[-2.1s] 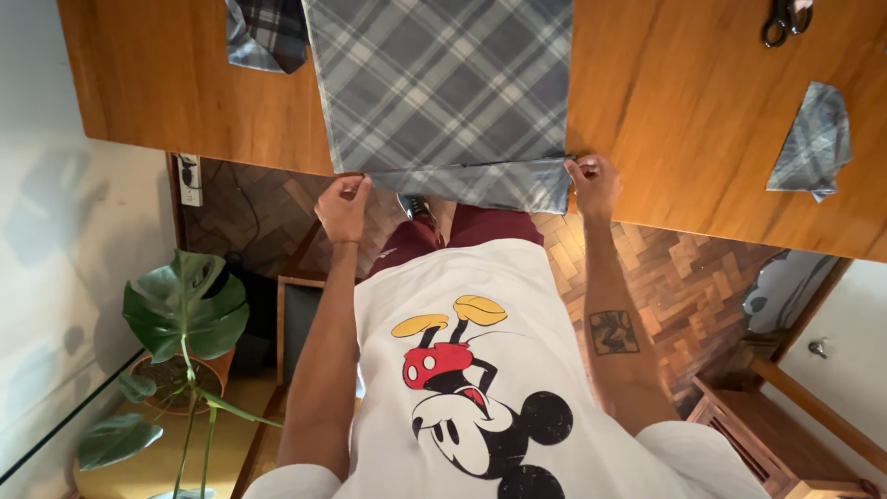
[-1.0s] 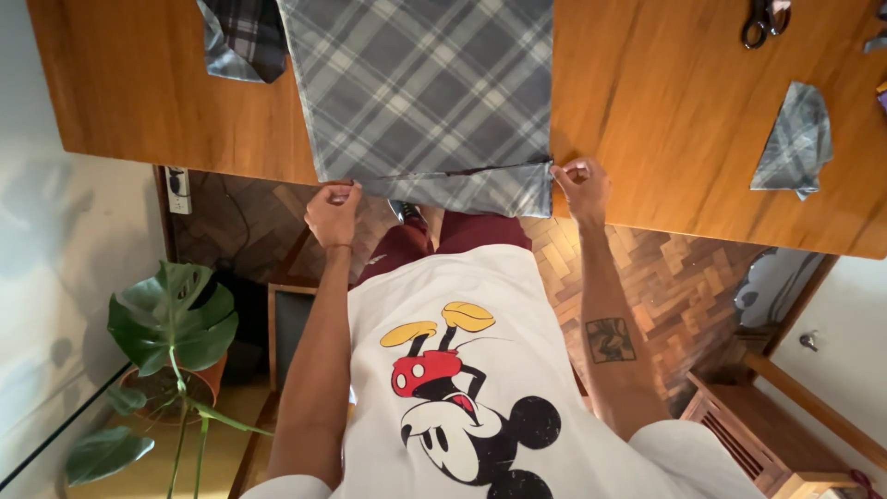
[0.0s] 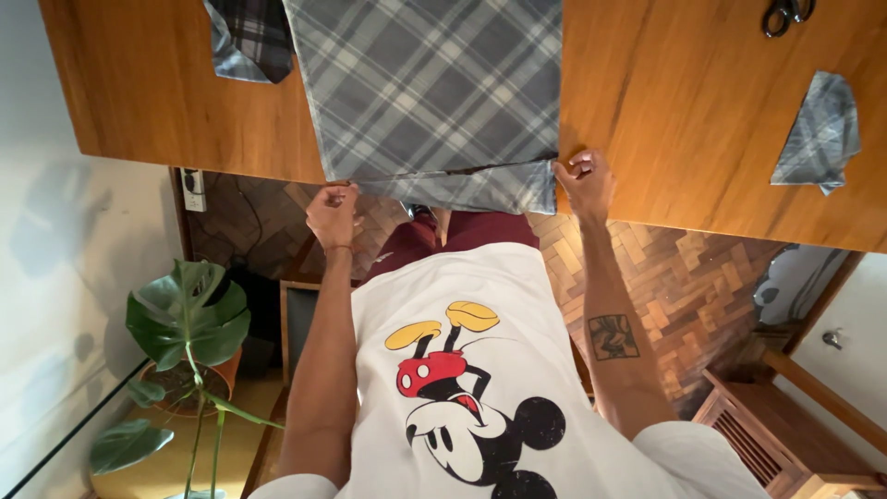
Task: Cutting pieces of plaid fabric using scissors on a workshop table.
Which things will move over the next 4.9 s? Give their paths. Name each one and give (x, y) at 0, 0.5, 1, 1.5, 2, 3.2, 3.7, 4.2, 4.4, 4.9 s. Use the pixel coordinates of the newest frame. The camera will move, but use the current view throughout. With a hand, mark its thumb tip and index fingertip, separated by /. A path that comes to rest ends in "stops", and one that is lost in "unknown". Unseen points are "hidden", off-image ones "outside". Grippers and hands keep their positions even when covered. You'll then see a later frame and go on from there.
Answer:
black-handled scissors: (787, 11) (787, 11) outside (611, 183) (298, 303) (317, 327) (378, 276) (443, 221) (471, 199) (289, 199)
long gray plaid fabric strip: (474, 189) (462, 190) (466, 204) (458, 202) (448, 195) (417, 229) (683, 220) (671, 74) stops
left hand: (353, 183)/(350, 188) (346, 193)/(343, 198) (349, 203)/(345, 209) (342, 195)/(337, 197) (330, 185)/(326, 190) (461, 265)/(465, 257) (597, 235)/(619, 202) (558, 228)/(571, 207) (402, 221)/(398, 209) (329, 153)/(321, 140)
right hand: (555, 163)/(574, 164) (675, 81)/(687, 77) outside (650, 102)/(652, 94) (377, 250)/(388, 286) (478, 266)/(478, 229) (801, 223)/(740, 180) unknown

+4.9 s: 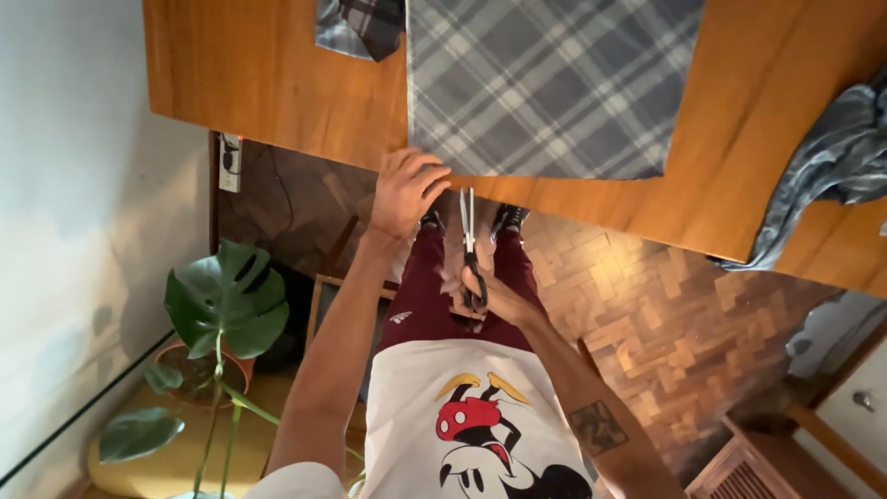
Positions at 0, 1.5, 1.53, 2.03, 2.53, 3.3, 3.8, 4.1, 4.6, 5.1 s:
large gray plaid fabric panel: (546, 78) (533, 98) (533, 98) (530, 100) (527, 106) hidden hidden hidden (542, 92) (540, 94)
right hand: (467, 274)/(467, 307) (457, 266)/(453, 280) (456, 266)/(452, 279) (461, 261)/(457, 284) (458, 262)/(459, 287) (461, 268)/(455, 284) stops

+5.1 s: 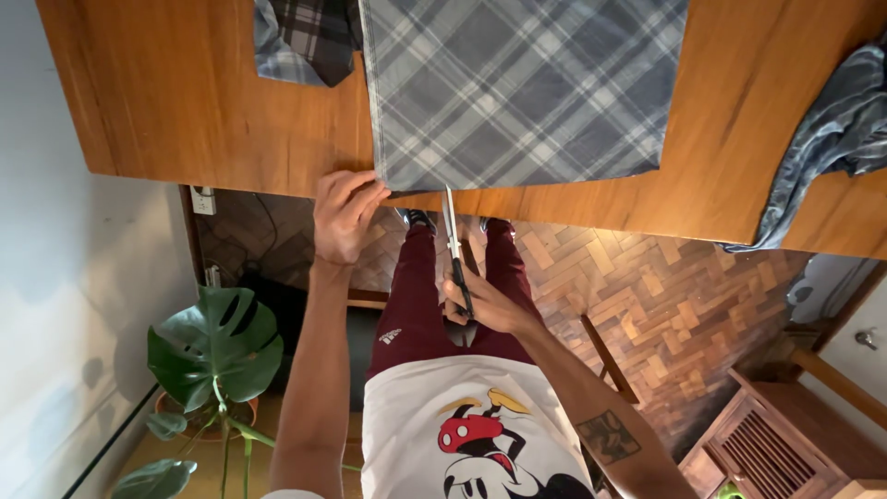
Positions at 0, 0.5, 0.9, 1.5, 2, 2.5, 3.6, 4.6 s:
black-handled scissors: (455, 255) (454, 254) (448, 254) (451, 254) (450, 254) (448, 248) (457, 236) (455, 221)
left hand: (385, 192)/(381, 183) (389, 199)/(385, 189) (386, 201)/(380, 188) (403, 208)/(395, 196) (421, 206)/(425, 192) (425, 205)/(429, 194) (430, 209)/(436, 199) (432, 212)/(435, 203)
right hand: (447, 284)/(448, 289) (442, 283)/(441, 278) (438, 283)/(435, 278) (442, 283)/(446, 290) (444, 281)/(447, 292) (439, 278)/(445, 287) (441, 266)/(443, 271) (443, 248)/(440, 253)

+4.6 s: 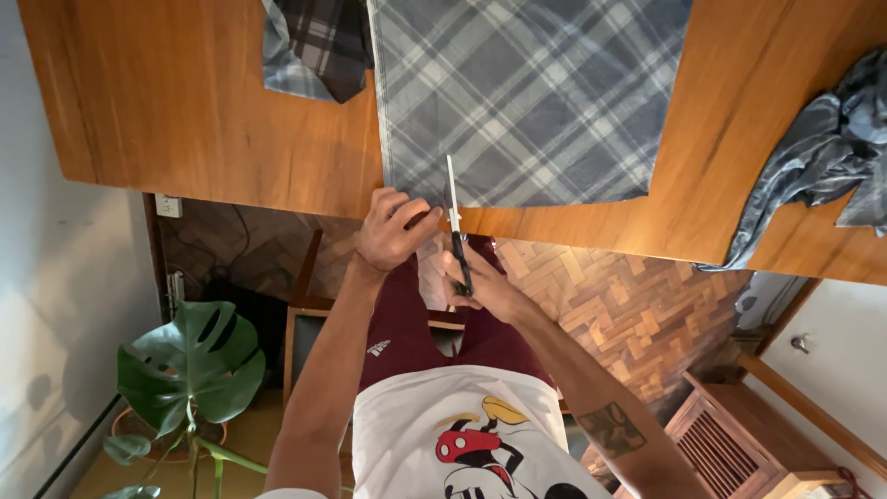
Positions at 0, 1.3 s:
right hand: (445, 254)/(440, 259) (459, 240)/(450, 261)

